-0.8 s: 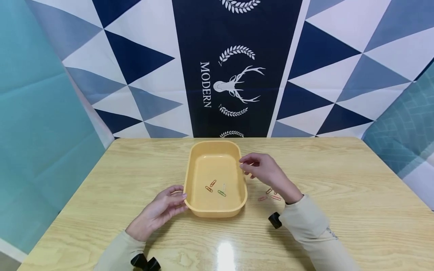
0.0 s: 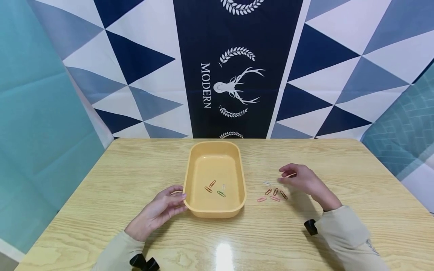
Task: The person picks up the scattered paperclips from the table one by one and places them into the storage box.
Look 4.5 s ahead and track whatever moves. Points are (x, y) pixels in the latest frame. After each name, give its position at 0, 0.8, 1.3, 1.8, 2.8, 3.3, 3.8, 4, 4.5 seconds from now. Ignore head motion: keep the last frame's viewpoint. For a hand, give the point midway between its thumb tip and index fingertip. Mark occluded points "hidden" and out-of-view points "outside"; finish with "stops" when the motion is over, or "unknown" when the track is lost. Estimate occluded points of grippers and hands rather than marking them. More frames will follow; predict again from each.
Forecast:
red paperclip: (283, 195) (284, 196) (288, 191) (290, 192) (287, 186) (276, 180) (259, 179) (251, 180) (241, 181)
right hand: (286, 176) (292, 191) (296, 193) (299, 193) (294, 183) (280, 174) (265, 172) (257, 173) (247, 174)

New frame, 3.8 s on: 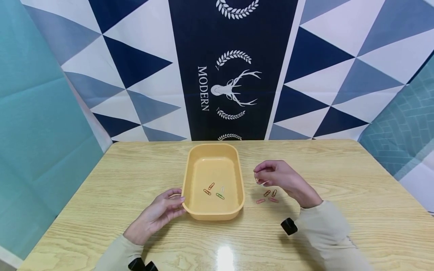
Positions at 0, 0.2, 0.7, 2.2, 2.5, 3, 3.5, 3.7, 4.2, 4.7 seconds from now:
red paperclip: (257, 180) (249, 181) (239, 182) (220, 184) (218, 202) stops
right hand: (262, 174) (255, 175) (245, 176) (226, 178) (225, 178) (225, 178) (232, 174) (241, 171) (266, 172) (283, 175)

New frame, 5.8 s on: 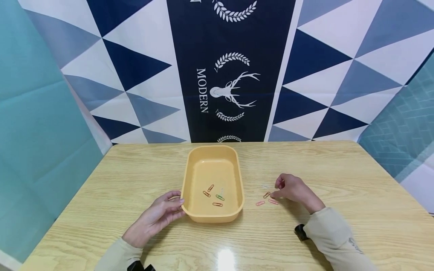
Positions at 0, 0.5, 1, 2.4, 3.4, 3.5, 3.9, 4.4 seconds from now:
red paperclip: (275, 193) (282, 191) (284, 192) (277, 184) (248, 179) (244, 178) (228, 179) (220, 180)
right hand: (282, 193) (288, 192) (292, 194) (283, 182) (255, 178) (251, 178) (235, 178) (228, 179)

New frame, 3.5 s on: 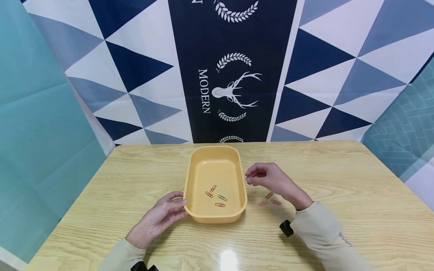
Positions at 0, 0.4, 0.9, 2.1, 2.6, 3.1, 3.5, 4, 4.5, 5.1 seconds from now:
red paperclip: (246, 178) (230, 179) (223, 180) (220, 193) stops
right hand: (254, 178) (237, 178) (230, 180) (231, 179) (231, 178) (247, 172) (262, 174) (267, 179) (281, 189) (285, 196)

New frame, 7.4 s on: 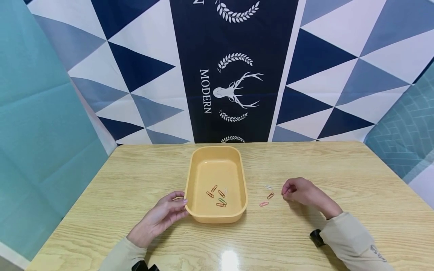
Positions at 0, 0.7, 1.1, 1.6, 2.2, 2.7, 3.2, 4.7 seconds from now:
pink paperclip: (283, 196) (286, 195) (287, 191) (284, 183) (270, 179) (259, 177) (247, 176) (225, 184)
right hand: (291, 196) (294, 194) (295, 190) (292, 180) (277, 175) (265, 172) (253, 172) (231, 179)

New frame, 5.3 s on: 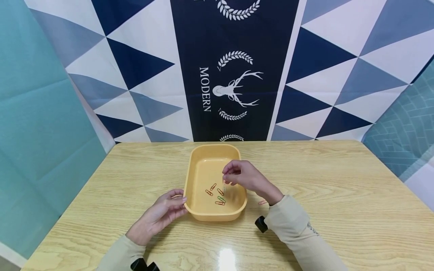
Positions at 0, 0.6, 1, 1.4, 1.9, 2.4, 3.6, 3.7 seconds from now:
pink paperclip: (224, 181) (229, 205) stops
right hand: (231, 177) (231, 176) (234, 173) (246, 170) (265, 173) (272, 186) (274, 201) (275, 201)

